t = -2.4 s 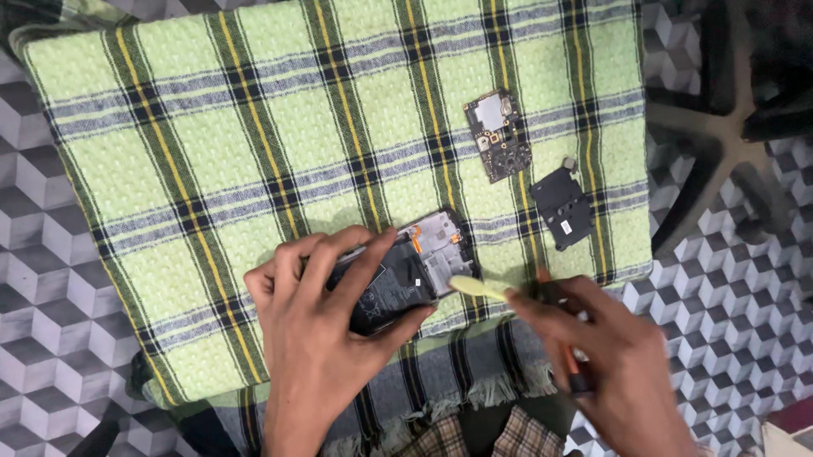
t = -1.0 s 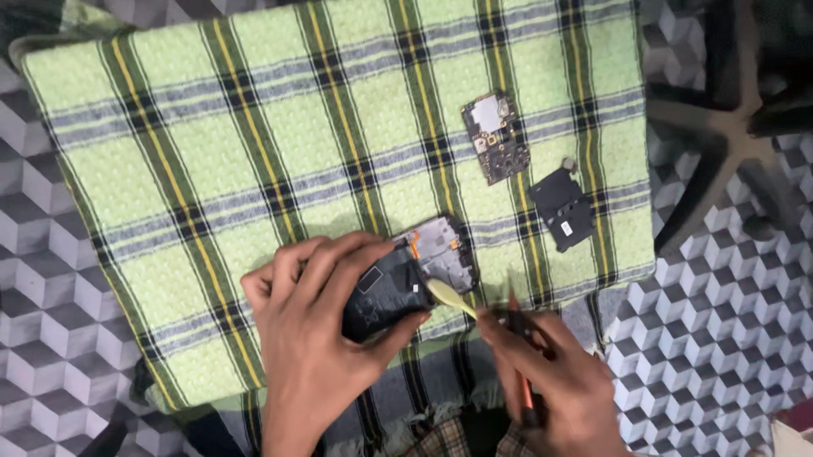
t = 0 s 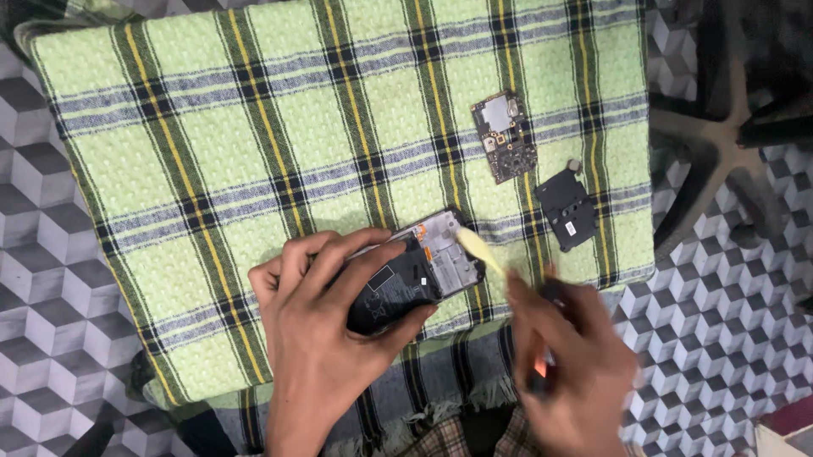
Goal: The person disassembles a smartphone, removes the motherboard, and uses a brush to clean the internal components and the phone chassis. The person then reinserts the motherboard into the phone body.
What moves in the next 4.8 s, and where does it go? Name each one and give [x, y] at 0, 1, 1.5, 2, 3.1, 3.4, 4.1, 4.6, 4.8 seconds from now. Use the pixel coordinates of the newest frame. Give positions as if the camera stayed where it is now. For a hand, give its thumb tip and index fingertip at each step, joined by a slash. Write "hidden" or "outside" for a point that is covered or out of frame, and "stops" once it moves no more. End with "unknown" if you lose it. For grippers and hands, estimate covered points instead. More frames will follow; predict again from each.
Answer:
yellow toothbrush: [502, 270] [459, 253] [499, 285] [490, 242] [505, 317] [500, 313] [542, 297] [620, 150] [606, 143]
black and orange screwdriver: [544, 333] [497, 299] [537, 343] [530, 285] [542, 365] [547, 367] [595, 350] [657, 212] [636, 202]
left hand: [429, 315]/[392, 253] [431, 312]/[384, 235] [431, 311]/[382, 234] [432, 311]/[385, 234] [434, 313]/[387, 238] [435, 316]/[387, 239] [427, 314]/[380, 243] [353, 287]/[327, 252] [342, 302]/[313, 267]
right hand: [523, 315]/[519, 278] [497, 319]/[481, 263] [523, 354]/[510, 290] [513, 306]/[510, 244] [535, 365]/[520, 324] [517, 344]/[505, 321] [564, 326]/[557, 294] [620, 192]/[640, 163] [601, 186]/[611, 164]

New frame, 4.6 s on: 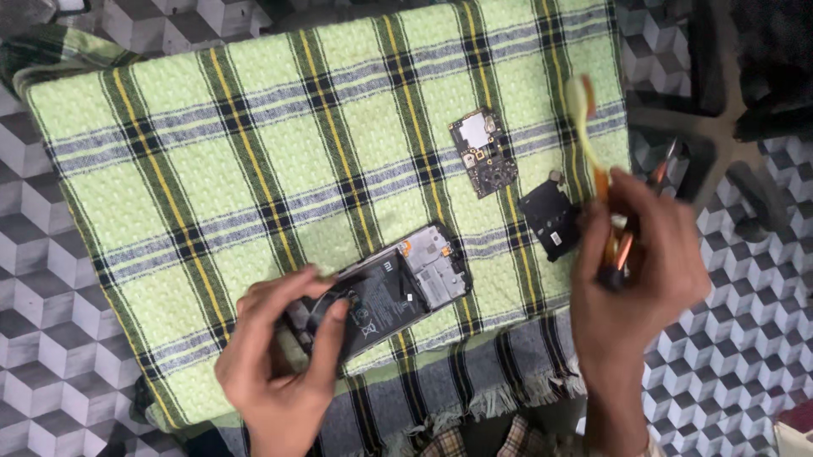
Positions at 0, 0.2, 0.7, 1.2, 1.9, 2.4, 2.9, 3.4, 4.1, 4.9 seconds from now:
yellow toothbrush: [594, 163] [581, 156] [555, 171] [599, 191] [564, 361] [589, 425] [555, 396] [529, 374] [489, 358] [477, 361]
black and orange screwdriver: [635, 222] [615, 213] [588, 267] [653, 237] [574, 380] [591, 395] [510, 375] [543, 349] [534, 376] [532, 383]
phone motherboard: [483, 152] [483, 152] [483, 152] [483, 152] [462, 307] [499, 295] [503, 368] [481, 332] [450, 317] [452, 314]
left hand: [341, 307]/[312, 274] [331, 322]/[300, 289] [284, 351]/[201, 314] [507, 223]/[507, 102] [473, 310]/[461, 238] [543, 413]/[504, 259] [453, 425]/[495, 351] [503, 421]/[490, 282] [445, 375]/[457, 250] [447, 375]/[455, 251]
right hand: [598, 203]/[614, 175] [581, 198]/[587, 177] [550, 221]/[552, 200] [587, 216]/[625, 196] [531, 372]/[529, 358] [541, 366]/[537, 353] [518, 418]/[523, 409] [489, 342]/[502, 314] [499, 376]/[502, 355] [493, 366]/[483, 349]

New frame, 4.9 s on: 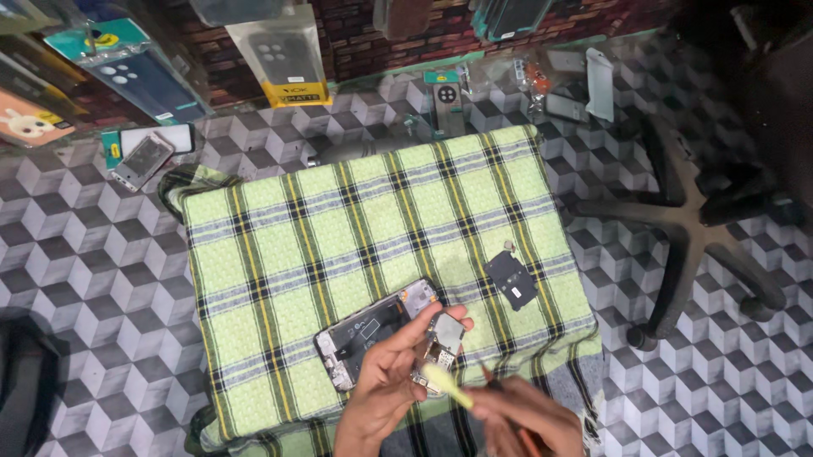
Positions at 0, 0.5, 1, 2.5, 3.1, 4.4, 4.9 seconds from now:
opened smartphone chassis: [375, 330] [375, 330] [375, 330] [375, 330] [375, 330] [376, 276] [379, 275]
yellow toothbrush: [467, 402] [483, 384] [481, 400] [472, 372] [469, 398] [428, 268] [439, 270]
black and orange screwdriver: [514, 421] [530, 407] [530, 423] [505, 399] [503, 400] [453, 271] [461, 269]
phone motherboard: [438, 352] [437, 354] [439, 353] [434, 348] [433, 342] [341, 243] [340, 235]
left hand: [430, 387]/[440, 305] [437, 390]/[432, 301] [433, 393]/[438, 304] [436, 387]/[433, 300] [425, 377]/[433, 293] [334, 282]/[331, 190] [332, 265]/[333, 187]
right hand: [482, 409]/[471, 391] [497, 403]/[485, 386] [503, 402]/[489, 388] [488, 371]/[486, 355] [485, 391]/[483, 377] [416, 293]/[418, 231] [416, 290]/[423, 221]

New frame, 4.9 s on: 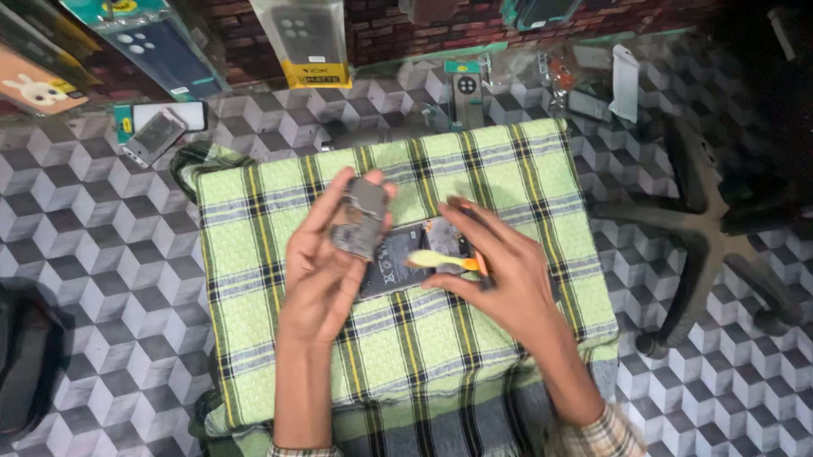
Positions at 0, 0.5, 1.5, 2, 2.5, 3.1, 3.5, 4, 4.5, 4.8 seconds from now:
opened smartphone chassis: [400, 259] [400, 280] stops
yellow toothbrush: [457, 261] [478, 264] [523, 204] [460, 264] [467, 254] [462, 299] [477, 321] [495, 288] [485, 265] [516, 285]
black and orange screwdriver: [480, 261] [490, 257] [544, 225] [502, 279] [505, 293] [520, 346] [526, 363] [536, 348] [527, 325] [551, 341]
phone motherboard: [358, 218] [336, 219] [459, 275] [436, 231] [434, 237] [454, 270] [440, 256] [445, 266] [440, 268] [449, 265]
left hand: [350, 249]/[351, 171] [312, 254]/[328, 171] [450, 309]/[450, 221] [434, 261]/[432, 182] [426, 275]/[433, 188] [434, 293]/[460, 221] [421, 291]/[447, 207] [425, 291]/[452, 215] [415, 297]/[449, 219] [430, 295]/[466, 218]
right hand: [431, 282]/[443, 210] [462, 268]/[440, 234] [503, 224]/[517, 195] [472, 268]/[469, 242] [469, 270]/[471, 240] [484, 306]/[470, 279] [489, 334]/[483, 303] [499, 304]/[503, 273] [498, 293]/[499, 262] [516, 308]/[519, 278]

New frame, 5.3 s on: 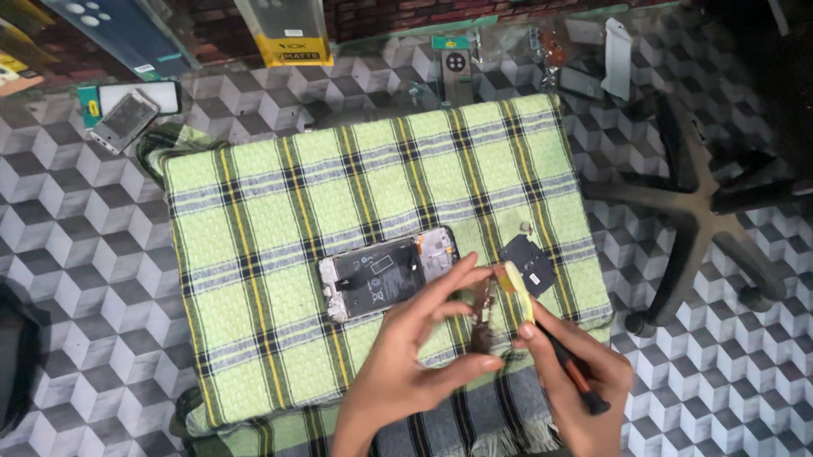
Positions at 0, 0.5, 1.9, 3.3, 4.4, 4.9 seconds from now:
yellow toothbrush: [526, 305] [525, 306] [554, 317] [485, 303] [493, 272] [481, 304]
black and orange screwdriver: [564, 355] [554, 359] [571, 355] [511, 335] [522, 281] [542, 241]
phone motherboard: [483, 315] [434, 325] [474, 305] [451, 271] stops
left hand: [505, 373]/[476, 250] [462, 329]/[449, 293] [467, 350]/[482, 313] [457, 304]/[412, 238] [452, 309]/[416, 251] [452, 310]/[418, 253]
right hand: [531, 331]/[538, 298] [517, 339]/[522, 304] [534, 334]/[554, 301] [507, 331]/[488, 282] [512, 324]/[498, 280] [536, 247]/[549, 238]

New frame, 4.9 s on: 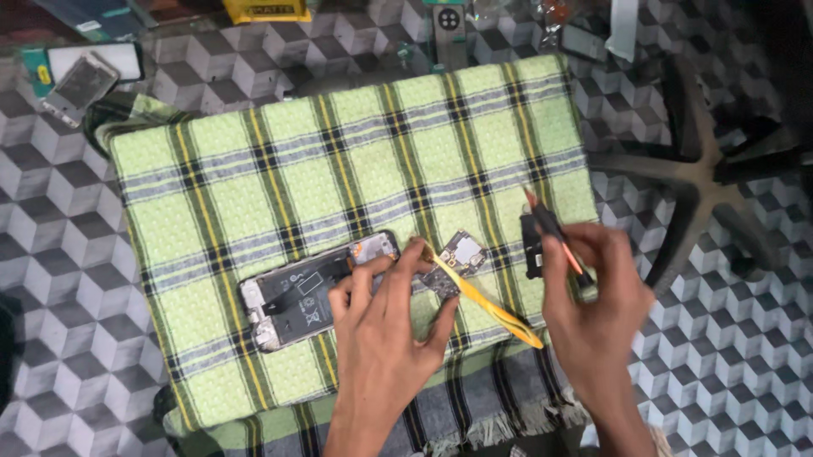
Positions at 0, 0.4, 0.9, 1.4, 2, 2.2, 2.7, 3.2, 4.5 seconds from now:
yellow toothbrush: [483, 301] [472, 291] [516, 292] [493, 305] [524, 303] [511, 315] [516, 321] [534, 326] [493, 322]
black and orange screwdriver: [553, 231] [509, 207] stops
left hand: [450, 303]/[415, 244] [450, 301]/[412, 240] [446, 305]/[418, 253] [450, 304]/[422, 254] [447, 303]/[417, 255] [446, 302]/[420, 256] [447, 306]/[421, 262] stops
right hand: [548, 240]/[563, 231] [487, 296]/[513, 257] [530, 324]/[533, 307] [511, 318]/[504, 309] [532, 338]/[530, 326] [522, 347]/[524, 339] [539, 357]/[535, 350] [545, 355]/[542, 337] [513, 350]/[509, 332]

